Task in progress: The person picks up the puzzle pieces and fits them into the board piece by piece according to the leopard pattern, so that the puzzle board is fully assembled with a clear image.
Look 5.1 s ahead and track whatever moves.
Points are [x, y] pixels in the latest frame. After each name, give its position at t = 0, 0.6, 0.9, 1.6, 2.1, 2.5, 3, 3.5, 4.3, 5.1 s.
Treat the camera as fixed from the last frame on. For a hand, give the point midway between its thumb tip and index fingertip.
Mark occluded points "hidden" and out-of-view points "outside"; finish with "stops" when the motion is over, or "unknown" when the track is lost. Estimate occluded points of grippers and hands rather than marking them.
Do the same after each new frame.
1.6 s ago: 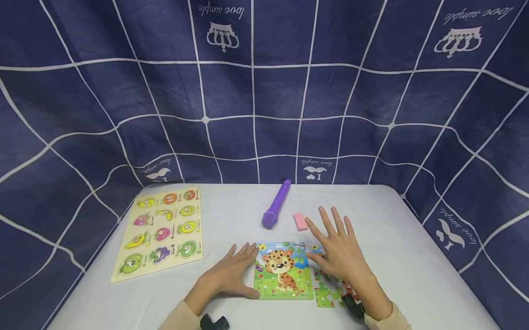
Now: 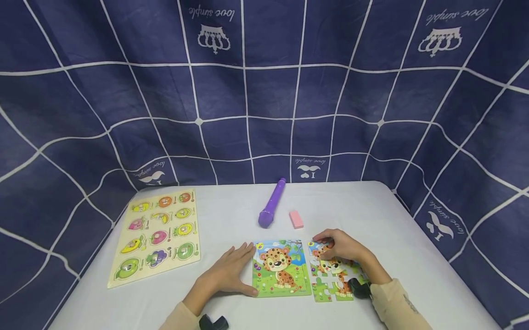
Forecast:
puzzle piece with yellow flower and leopard ear: [317, 248] [317, 249] [317, 249] [316, 246] [303, 247] [288, 250] [272, 252] [264, 251] stops
right hand: [314, 252] [315, 253] [315, 253] [315, 249] [302, 250] [287, 253] [271, 256] [263, 257] stops

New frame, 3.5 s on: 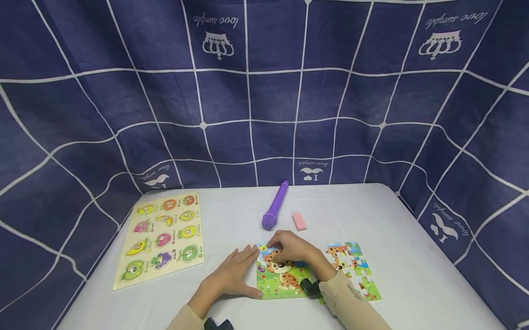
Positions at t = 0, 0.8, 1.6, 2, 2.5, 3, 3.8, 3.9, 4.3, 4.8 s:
right hand: [267, 258] [264, 258] [265, 257] [267, 258] [277, 257] [299, 251] [335, 255] [337, 255] stops

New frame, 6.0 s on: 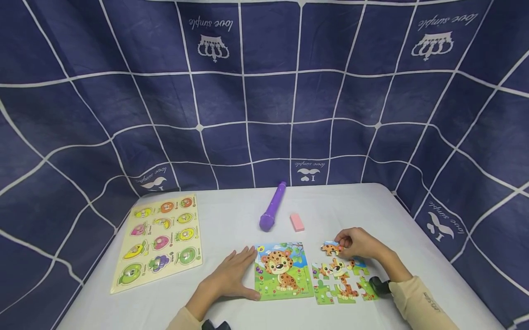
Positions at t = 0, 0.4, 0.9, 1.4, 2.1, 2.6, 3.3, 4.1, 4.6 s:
puzzle piece with leopard forehead: [331, 248] [332, 248] [329, 247] [321, 245] [292, 248] [280, 251] stops
right hand: [337, 254] [337, 254] [334, 253] [325, 250] [297, 251] [284, 255] [282, 257] stops

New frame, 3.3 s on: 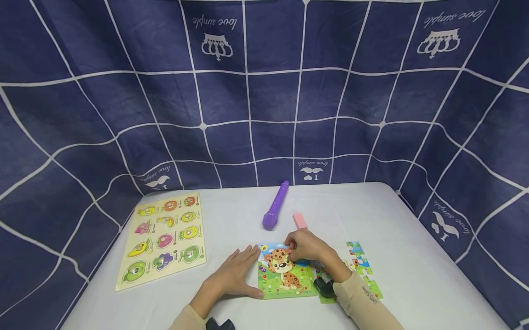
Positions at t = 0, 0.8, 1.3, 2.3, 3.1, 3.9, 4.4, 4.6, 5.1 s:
right hand: [285, 256] [283, 258] [283, 257] [292, 259] [330, 255] [357, 253] stops

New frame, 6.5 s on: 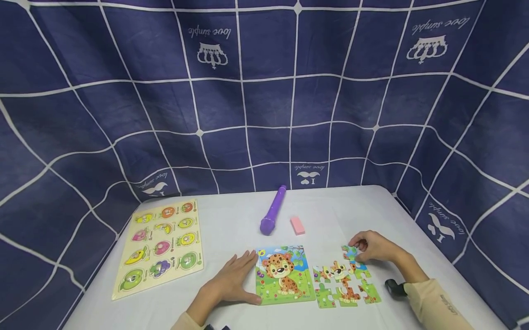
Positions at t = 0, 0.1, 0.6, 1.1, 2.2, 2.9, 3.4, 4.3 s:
puzzle piece with blue sky and green leaves: [351, 252] [349, 252] [337, 251] [315, 250] [297, 254] stops
right hand: [353, 258] [351, 257] [338, 255] [317, 254] [296, 259] [294, 261] [294, 259] [303, 251]

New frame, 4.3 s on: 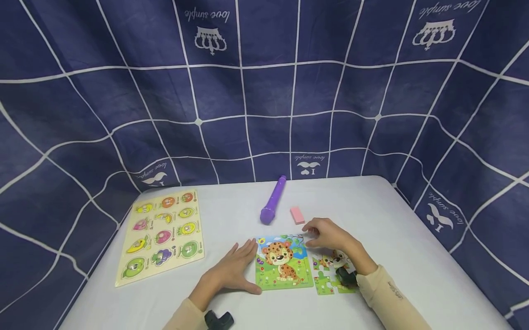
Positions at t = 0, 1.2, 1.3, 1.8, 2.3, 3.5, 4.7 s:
right hand: [303, 242] [324, 267] [324, 268] [324, 269] [324, 267] stops

